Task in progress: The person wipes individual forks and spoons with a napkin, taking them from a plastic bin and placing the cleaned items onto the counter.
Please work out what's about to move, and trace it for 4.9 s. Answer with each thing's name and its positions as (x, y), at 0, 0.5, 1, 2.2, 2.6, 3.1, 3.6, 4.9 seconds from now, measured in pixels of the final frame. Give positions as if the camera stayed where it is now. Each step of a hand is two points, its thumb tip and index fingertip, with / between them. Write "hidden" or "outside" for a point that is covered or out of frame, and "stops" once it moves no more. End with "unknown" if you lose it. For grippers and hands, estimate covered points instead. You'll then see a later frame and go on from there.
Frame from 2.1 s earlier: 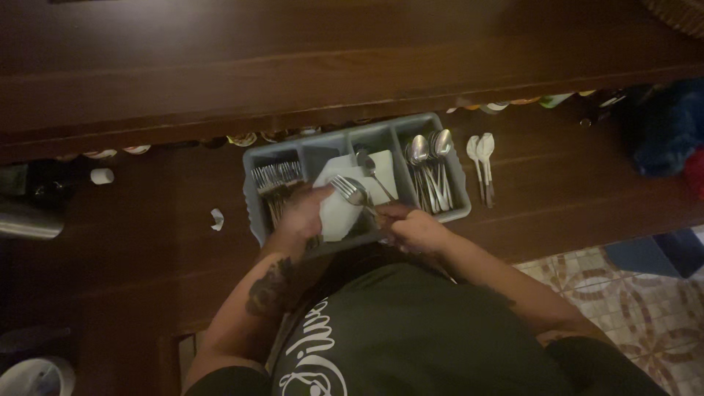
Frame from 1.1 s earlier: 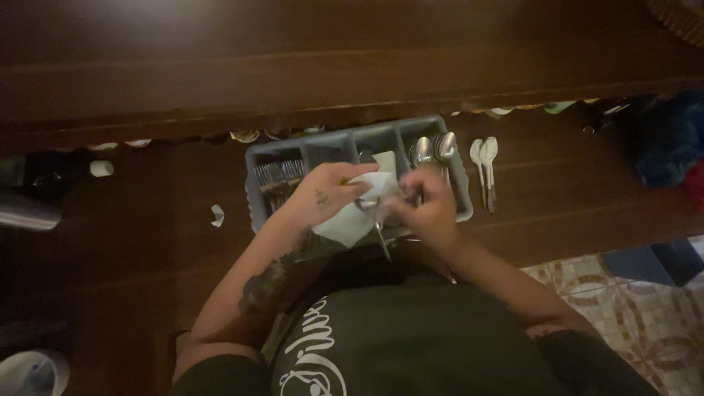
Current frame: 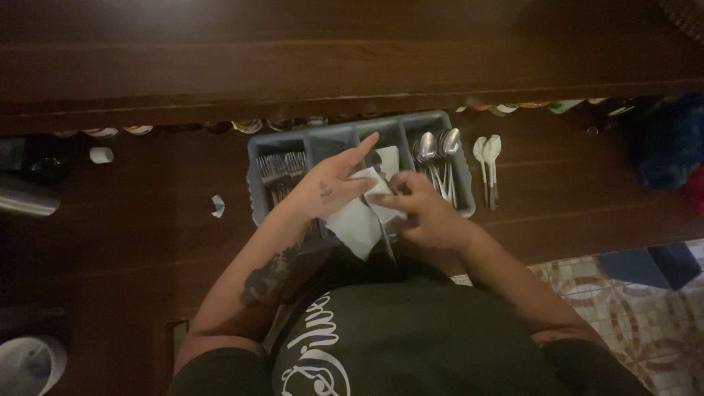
metal fork and spoon pair: (378, 218) (380, 208) hidden (365, 176) (379, 189) (374, 186) (370, 175) (371, 171)
white paper napkin: (362, 215) (371, 210) (387, 209) (352, 168) (371, 173) (363, 171) (355, 169) (357, 165)
left hand: (371, 189)/(375, 135) (357, 161)/(389, 162) (387, 194)/(392, 195) (339, 143)/(347, 145) (361, 150)/(372, 150) (358, 145)/(370, 147) (348, 146)/(358, 143) (365, 167)/(374, 160)
right hand: (399, 225)/(372, 201) (389, 184)/(394, 178) (390, 185)/(393, 180) (379, 200)/(377, 213) (393, 177)/(392, 154) (385, 199)/(366, 163) (392, 198)/(388, 182) (395, 203)/(392, 212)

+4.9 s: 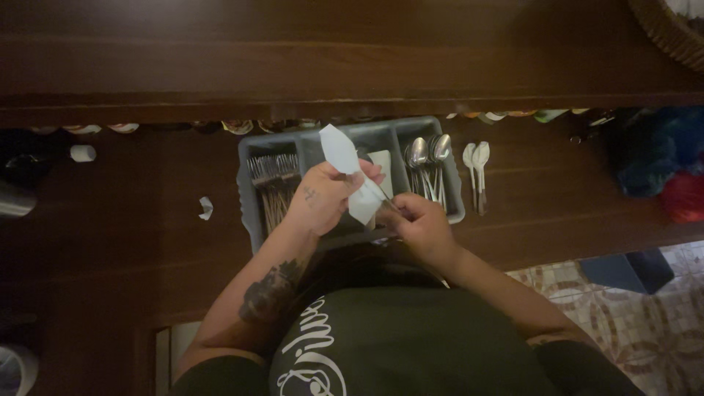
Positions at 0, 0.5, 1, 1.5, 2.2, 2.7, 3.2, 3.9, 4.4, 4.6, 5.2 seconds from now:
metal fork and spoon pair: (366, 179) (374, 180) (371, 173) (371, 187) (367, 184) (347, 189) (344, 191) (364, 213) (375, 216) (364, 215) (373, 223)
white paper napkin: (352, 173) (356, 164) (356, 159) (352, 165) (348, 164) (322, 170) (320, 173) (341, 194) (352, 193) (340, 204) (350, 209)
left hand: (360, 175)/(369, 168) (368, 166)/(375, 168) (371, 171)/(376, 170) (370, 184)/(373, 184) (372, 182)/(381, 193) (373, 191)/(378, 184) (363, 191)/(367, 194) (383, 214)/(390, 220) (373, 209)/(407, 217) (385, 212)/(402, 207) (390, 216)/(405, 208)
right hand: (389, 212)/(386, 221) (397, 199)/(389, 217) (392, 209)/(395, 217) (394, 214)/(386, 234) (387, 218)/(381, 226) (372, 220)/(367, 225) (368, 222)/(374, 231) (387, 235)/(385, 253) (388, 240)/(387, 245) (393, 236)/(385, 224) (391, 243)/(393, 238)

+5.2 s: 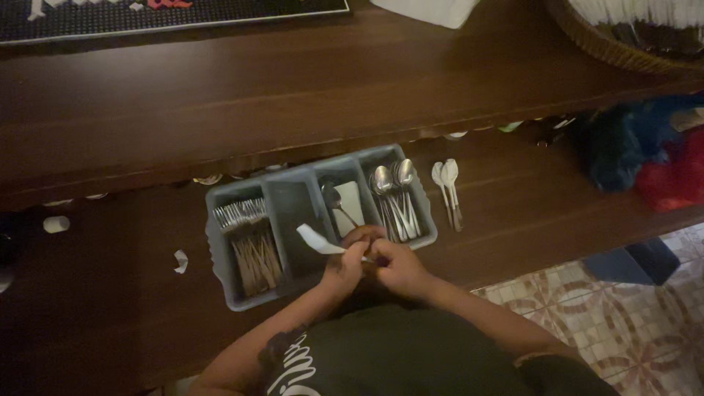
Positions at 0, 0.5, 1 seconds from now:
metal fork and spoon pair: (348, 253) (419, 207) (463, 192)
white paper napkin: (323, 242) (406, 180) (458, 173)
left hand: (363, 244)/(378, 234) (369, 245)/(350, 213) (287, 264)/(279, 244)
right hand: (368, 270)/(370, 265) (429, 224)/(429, 221) (462, 198)/(468, 199)

